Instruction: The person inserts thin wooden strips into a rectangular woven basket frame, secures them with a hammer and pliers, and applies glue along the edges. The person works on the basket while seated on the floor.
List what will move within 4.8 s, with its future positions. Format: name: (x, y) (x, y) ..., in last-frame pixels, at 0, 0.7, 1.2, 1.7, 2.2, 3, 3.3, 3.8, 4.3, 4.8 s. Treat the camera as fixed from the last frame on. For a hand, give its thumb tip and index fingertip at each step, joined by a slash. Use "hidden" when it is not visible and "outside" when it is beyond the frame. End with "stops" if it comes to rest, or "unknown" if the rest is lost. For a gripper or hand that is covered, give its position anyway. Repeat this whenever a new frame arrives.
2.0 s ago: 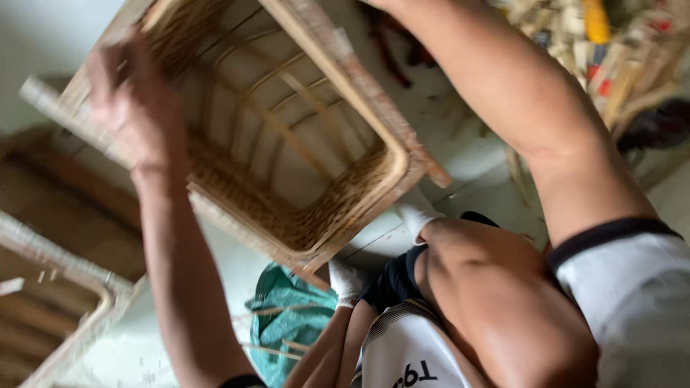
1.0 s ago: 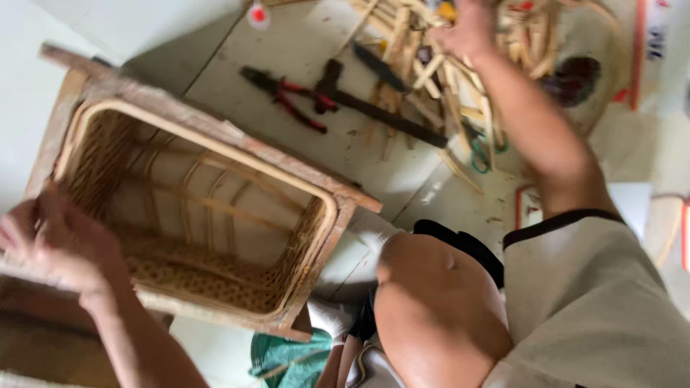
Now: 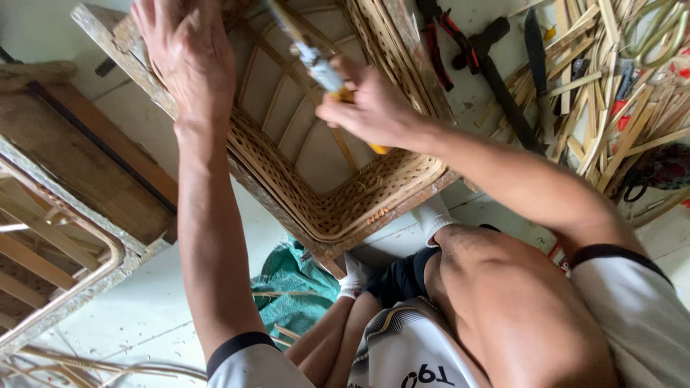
yellow-handled pruning shears: (329, 78) (299, 62) (298, 58) (301, 53) (290, 44) (572, 39) (566, 26) stops
right hand: (332, 107)/(335, 94) (295, 91)/(302, 78) (291, 82)/(287, 50) (294, 75)/(297, 65) (289, 75)/(308, 83) (549, 35)/outside outside/(305, 18) outside outside outside/(275, 1)

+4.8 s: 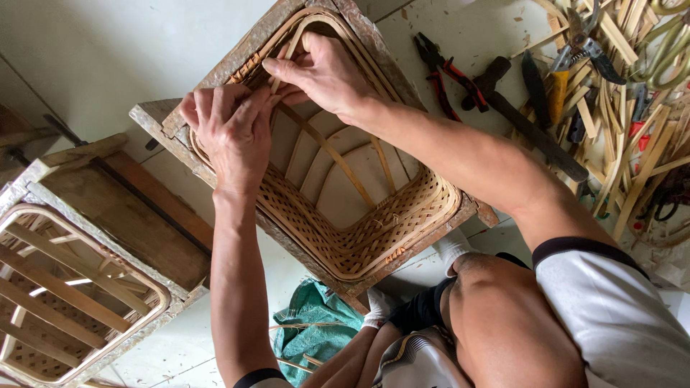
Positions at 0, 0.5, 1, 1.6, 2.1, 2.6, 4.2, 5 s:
woven basket in wooden frame: (326, 145) (325, 145) (328, 154) (324, 155) (334, 161) (323, 154) (320, 158) (320, 159)
dark ball-peen hammer: (522, 121) (522, 121) (522, 121) (522, 121) (522, 121) (522, 121) (557, 121) (597, 174)
left hand: (274, 96)/(267, 88) (277, 84)/(265, 94) (260, 109)/(257, 121) (247, 119)/(254, 120) unknown
right hand: (276, 68)/(296, 68) (327, 65)/(336, 49) (392, 121)/(403, 112) (463, 186)/(475, 182) (386, 283)/(386, 274) (280, 182)/(293, 188) (528, 119)/(539, 108) (488, 200)/(477, 175)

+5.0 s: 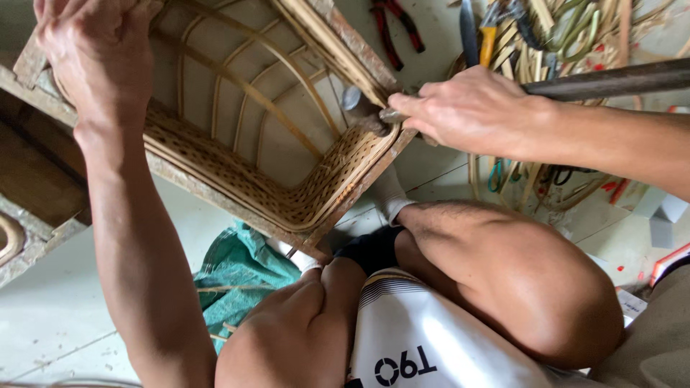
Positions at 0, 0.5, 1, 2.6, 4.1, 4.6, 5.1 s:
woven basket in wooden frame: (237, 81) (240, 85) (243, 88) (242, 82) (233, 75) (245, 80) (256, 76)
dark ball-peen hammer: (507, 95) (415, 186) (448, 177) (360, 187) (438, 49) stops
right hand: (412, 126)/(402, 101) (389, 216)/(370, 191) (422, 191)/(408, 160) (335, 207)/(323, 180) (200, 167)/(206, 139) (179, 167)/(183, 165) (196, 58)/(186, 64)

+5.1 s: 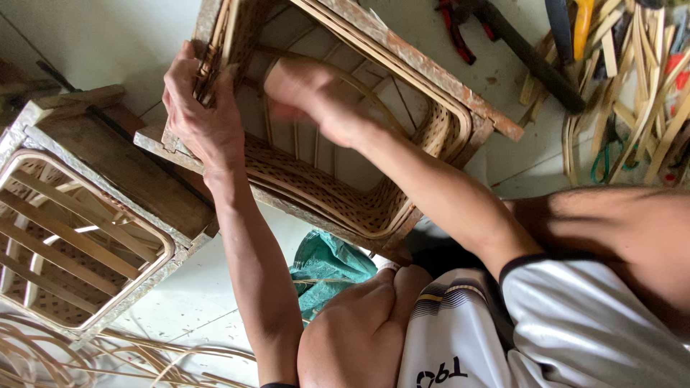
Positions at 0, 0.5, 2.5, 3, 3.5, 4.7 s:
woven basket in wooden frame: (329, 97) (321, 103) (321, 111) (318, 107) (319, 110) (324, 109)
left hand: (227, 65)/(204, 59) (229, 69)/(205, 47) (205, 75)/(200, 51) (208, 79)/(206, 49) (213, 76)/(201, 44) (224, 63)/(223, 29)
right hand: (279, 94)/(271, 96) (348, 42)/(319, 40) unknown

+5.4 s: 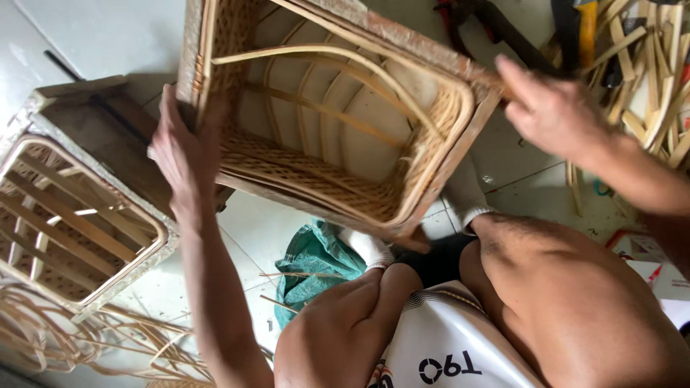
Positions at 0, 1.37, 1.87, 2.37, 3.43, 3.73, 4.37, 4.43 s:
woven basket in wooden frame: (329, 108) (337, 106) (338, 136) (340, 136) (335, 138) (335, 141) (305, 161) (304, 165)
dark ball-peen hammer: (512, 38) (568, 50) (319, 224) (302, 238) (265, 119) (225, 115) (576, 129) (560, 120)
left hand: (214, 107)/(166, 91) (219, 130)/(193, 122) (254, 190)/(228, 192) (251, 197)/(225, 196) (233, 155)/(185, 146) (233, 158)/(188, 148) (236, 205)/(172, 211) (240, 200)/(172, 209)
right hand: (512, 97)/(503, 66) outside (299, 182)/(289, 194) (284, 206)/(269, 220) (250, 124)/(253, 115) (212, 125)/(215, 104) (527, 92)/(538, 113) (522, 107)/(531, 123)

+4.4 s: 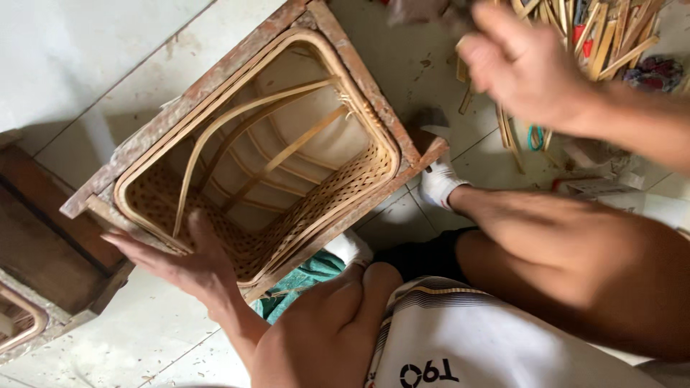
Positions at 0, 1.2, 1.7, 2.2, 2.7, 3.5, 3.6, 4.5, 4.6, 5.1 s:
dark ball-peen hammer: (491, 43) (442, 113) stops
red and black pliers: outside outside (432, 27) (334, 115) (319, 113) (392, 232) (389, 225) (425, 235) (453, 207) (316, 168)
left hand: (194, 206)/(113, 226) (289, 61)/(244, 43) (301, 57)/(243, 25) (299, 53)/(250, 15) (300, 59)/(258, 29) (373, 134)/(366, 135) (370, 128)/(363, 130) (362, 145)/(364, 143) (356, 179)/(363, 167) (348, 225)/(328, 198)
right hand: (455, 44)/(466, 60) (397, 51)/(402, 31) (423, 62)/(433, 59) (339, 134)/(318, 134) (335, 132)/(330, 144) (397, 265)/(371, 247) (385, 255)/(361, 238) (432, 260)/(415, 243) (488, 245)/(486, 229) (423, 162)/(385, 138)

